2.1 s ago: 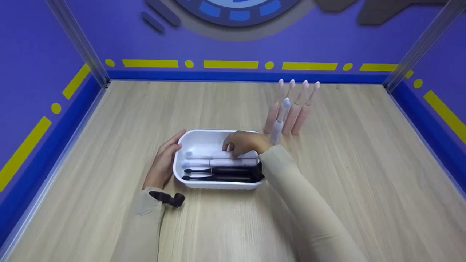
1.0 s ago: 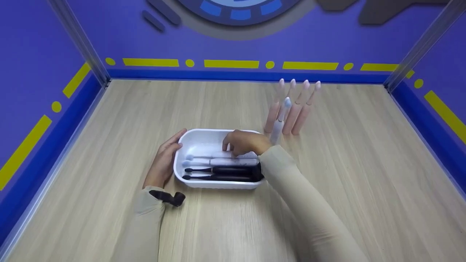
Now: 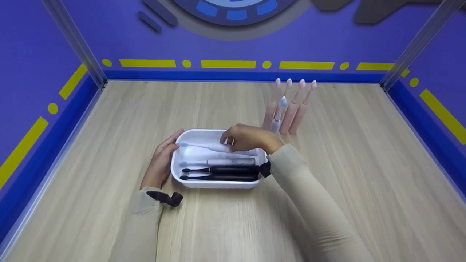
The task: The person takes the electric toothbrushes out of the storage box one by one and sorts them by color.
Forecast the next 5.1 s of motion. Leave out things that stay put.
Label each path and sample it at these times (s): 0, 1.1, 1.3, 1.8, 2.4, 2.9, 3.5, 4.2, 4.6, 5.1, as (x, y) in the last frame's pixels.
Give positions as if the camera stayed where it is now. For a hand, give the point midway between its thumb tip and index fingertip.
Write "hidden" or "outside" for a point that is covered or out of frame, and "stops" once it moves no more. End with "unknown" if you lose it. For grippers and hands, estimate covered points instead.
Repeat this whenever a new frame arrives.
white electric toothbrush: (219, 148) (222, 138) (225, 137) (234, 130) (256, 124) (274, 120) (291, 117) (294, 119) (288, 122) (286, 124)
right hand: (229, 150) (234, 143) (236, 143) (245, 139) (266, 134) (280, 131) (294, 127) (296, 126) (291, 129) (288, 130)

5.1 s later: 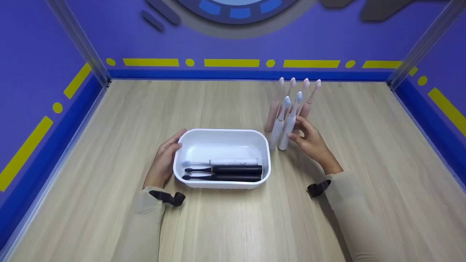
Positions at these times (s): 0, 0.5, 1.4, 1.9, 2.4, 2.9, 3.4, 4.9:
right hand: (291, 130) (290, 131) (290, 130) (294, 126) (303, 119) (301, 120) (282, 129) (235, 144)

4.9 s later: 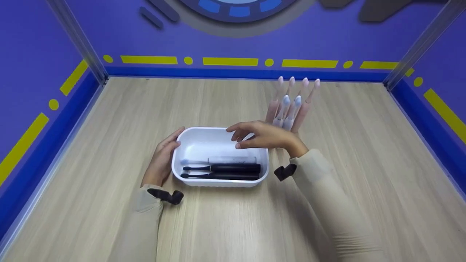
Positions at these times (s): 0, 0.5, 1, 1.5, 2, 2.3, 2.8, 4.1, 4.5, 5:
right hand: (234, 142) (228, 148) (224, 153) (225, 159) (226, 163) stops

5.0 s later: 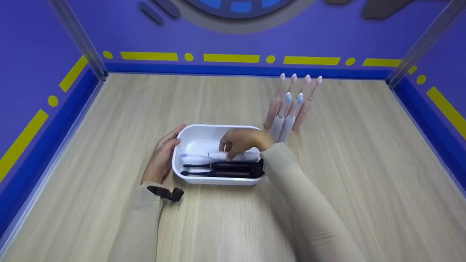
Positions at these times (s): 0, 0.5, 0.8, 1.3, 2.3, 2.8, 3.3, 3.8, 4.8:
white electric toothbrush with printed handle: (220, 156) (220, 150) (223, 148) (225, 146) (240, 134) (255, 127) (270, 125) (283, 125) (304, 122)
right hand: (228, 160) (229, 155) (232, 153) (233, 151) (246, 140) (260, 135) (274, 133) (287, 131) (305, 128)

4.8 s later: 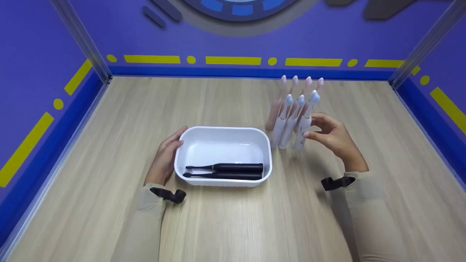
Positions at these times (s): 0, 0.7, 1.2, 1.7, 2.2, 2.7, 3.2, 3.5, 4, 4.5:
right hand: (307, 130) (305, 131) (302, 131) (301, 131) (301, 131) (301, 129) (309, 123) (314, 121) (319, 122) (307, 127)

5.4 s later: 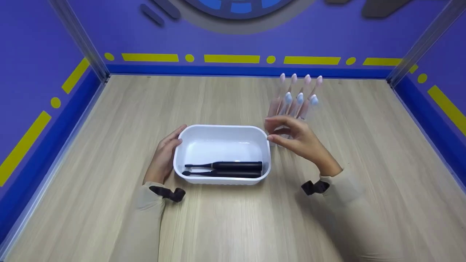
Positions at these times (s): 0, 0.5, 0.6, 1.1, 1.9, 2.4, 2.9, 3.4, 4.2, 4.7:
right hand: (271, 134) (247, 139) (244, 141) (232, 148) (227, 158) (225, 162) (226, 169) stops

